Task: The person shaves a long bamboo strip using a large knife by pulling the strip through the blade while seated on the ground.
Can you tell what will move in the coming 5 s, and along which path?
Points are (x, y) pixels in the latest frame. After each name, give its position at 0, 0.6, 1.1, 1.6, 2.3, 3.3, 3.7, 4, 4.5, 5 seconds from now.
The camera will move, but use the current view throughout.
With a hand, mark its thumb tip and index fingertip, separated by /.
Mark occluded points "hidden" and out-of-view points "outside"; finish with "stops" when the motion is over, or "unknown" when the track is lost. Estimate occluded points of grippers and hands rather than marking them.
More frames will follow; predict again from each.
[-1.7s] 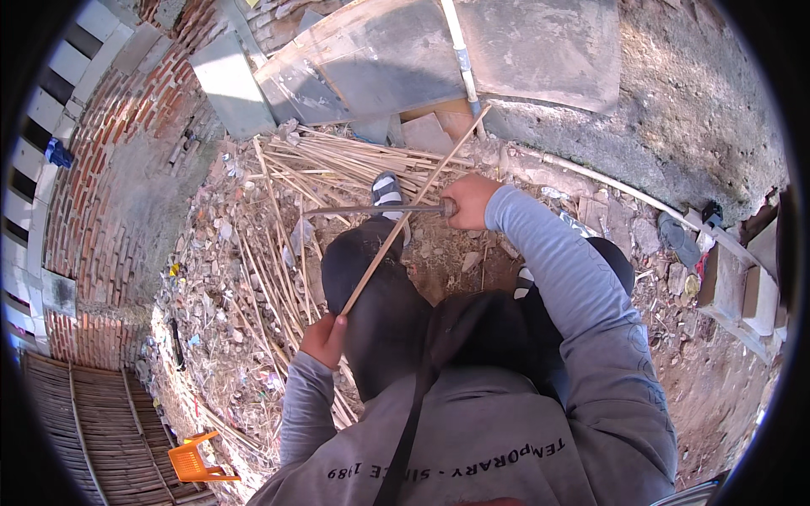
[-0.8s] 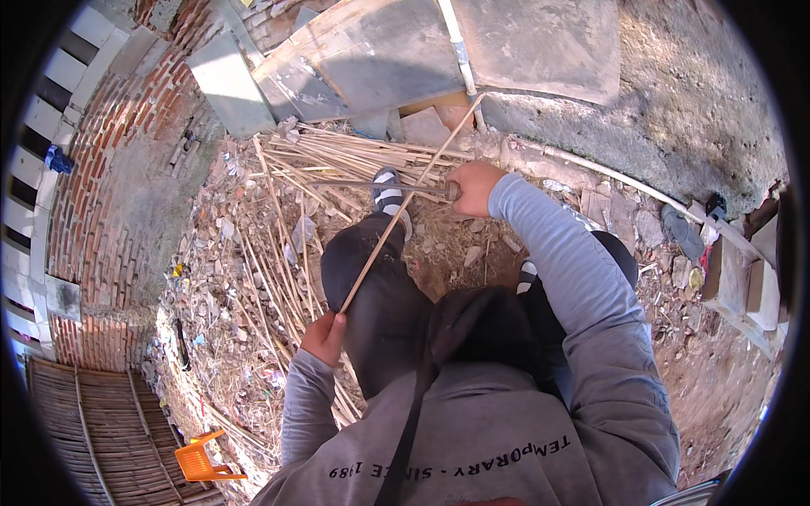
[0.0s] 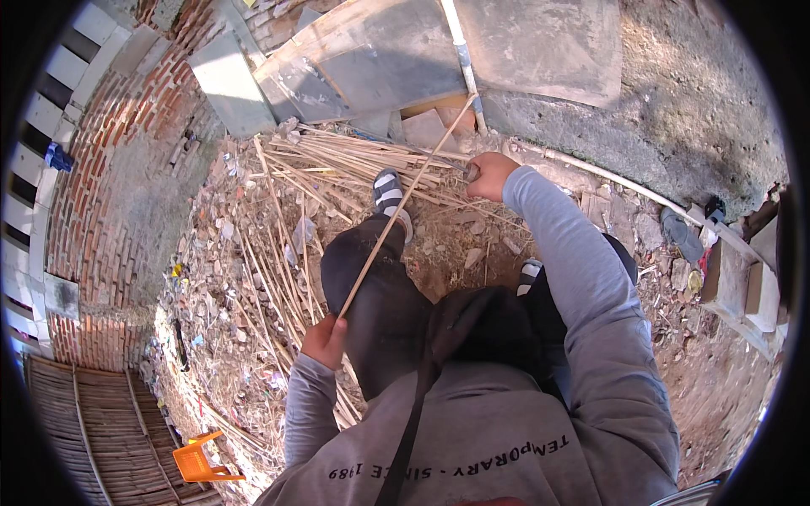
large knife: (413, 157) (393, 167) (404, 158) (411, 146) (385, 193) (385, 178) (386, 178) (388, 165) (384, 177) (388, 180)

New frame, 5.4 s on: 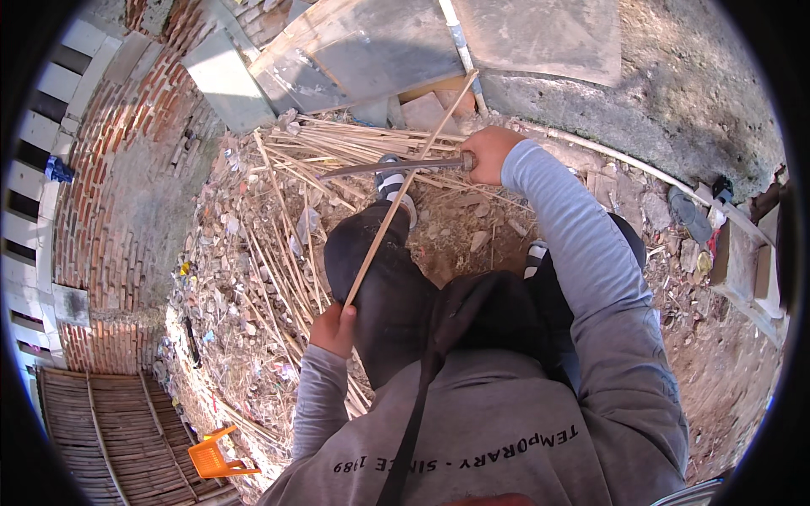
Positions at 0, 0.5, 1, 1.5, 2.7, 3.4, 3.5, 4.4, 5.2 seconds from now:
large knife: (396, 164) (400, 154) (381, 179) (388, 166) (387, 167) (384, 171) (384, 171) (382, 171) (393, 163)
right hand: (475, 174)/(472, 160) (477, 173)/(474, 157) (458, 184)/(459, 166) (463, 179)/(462, 165) (459, 187)/(461, 171) (454, 192)/(456, 175) (453, 192)/(457, 175) (453, 194)/(453, 170) (460, 187)/(458, 172)

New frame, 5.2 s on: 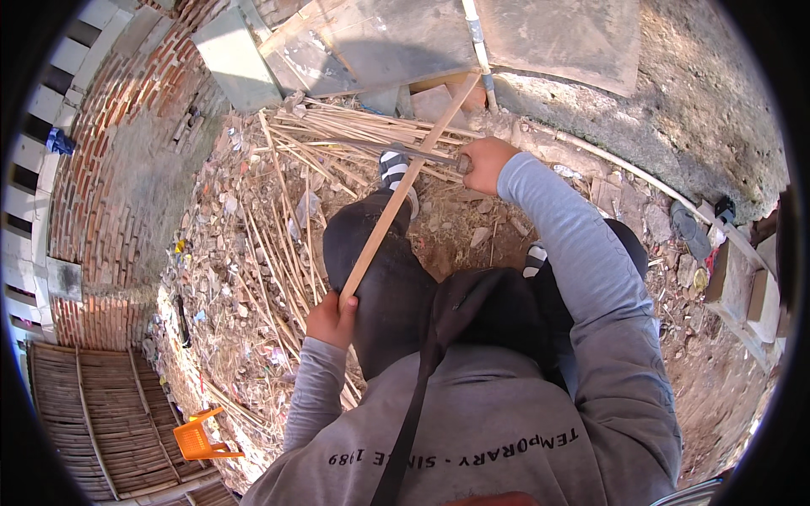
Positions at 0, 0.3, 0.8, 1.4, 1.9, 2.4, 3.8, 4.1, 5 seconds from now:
large knife: (401, 149) (425, 137) (382, 178) (425, 138) (428, 126) (416, 132) (411, 144) stops
right hand: (468, 179)/(466, 164) (481, 168)/(484, 158) (464, 185)/(461, 172) (476, 171)/(477, 161) (479, 162)/(482, 149) (474, 168)/(476, 155) stops

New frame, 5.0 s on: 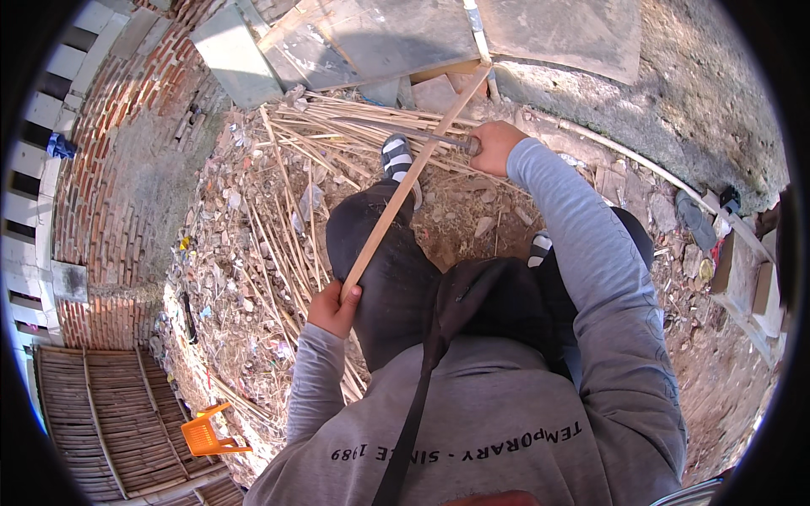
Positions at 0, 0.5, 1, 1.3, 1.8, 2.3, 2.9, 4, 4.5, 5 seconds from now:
large knife: (409, 130) (410, 130) (410, 129) (409, 129) (426, 126) (398, 146) (424, 137) (455, 113) (410, 127) (408, 129)
right hand: (476, 162)/(479, 150) (475, 162)/(479, 149) (475, 161)/(478, 149) (475, 160)/(477, 148) (487, 154)/(486, 142) (475, 168)/(476, 155) (476, 165)/(478, 153) (487, 148)/(492, 137) (471, 161)/(473, 148) (471, 161)/(470, 147)

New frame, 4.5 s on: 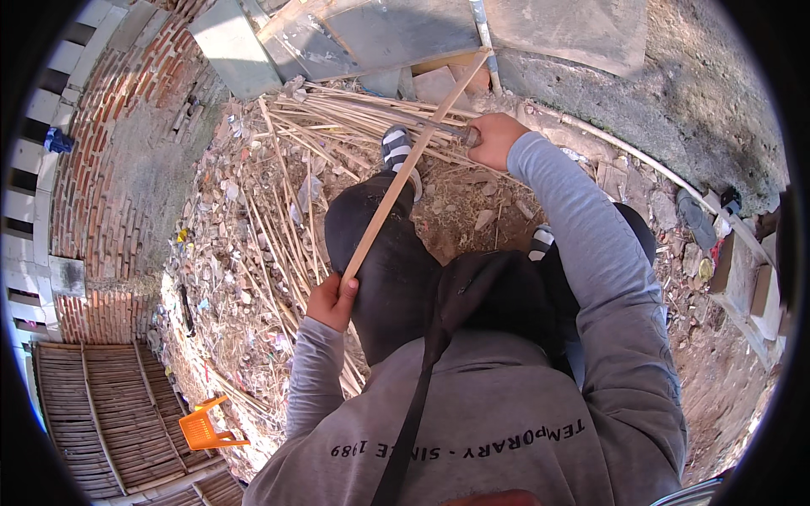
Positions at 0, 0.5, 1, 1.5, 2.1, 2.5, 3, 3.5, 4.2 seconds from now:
long bamboo strip: (401, 178) (401, 177) (403, 178) (403, 177) (404, 176) (402, 175) (399, 175) (404, 177) (402, 198)
large knife: (411, 118) (409, 119) (391, 144) (389, 144) (390, 143) (388, 143) (388, 130) (415, 121) (410, 156)
right hand: (473, 153)/(475, 139) (473, 153)/(472, 138) (467, 165)/(469, 151) (464, 165)/(466, 149) (464, 165)/(466, 151) (460, 166)/(463, 149) (465, 160)/(465, 143) (475, 155)/(481, 138) (478, 167)/(480, 151)

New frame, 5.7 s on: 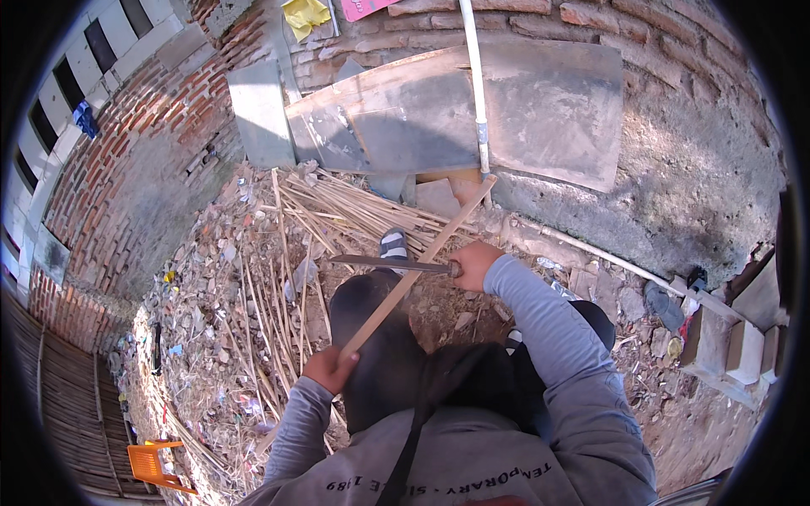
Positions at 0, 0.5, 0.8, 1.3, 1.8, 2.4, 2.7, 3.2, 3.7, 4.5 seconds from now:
large knife: (395, 263) (407, 238) (417, 234) (406, 241) (395, 247) (384, 261) (401, 239) (412, 233) (394, 247) (401, 244)
right hand: (459, 281)/(458, 270) (464, 267)/(464, 257) (464, 264)/(469, 254) (463, 266)/(462, 256) (456, 270)/(456, 258) (444, 278)/(454, 264) (452, 273)/(460, 260) (460, 268)/(465, 256) (452, 274)/(453, 260) (456, 272)/(458, 258)

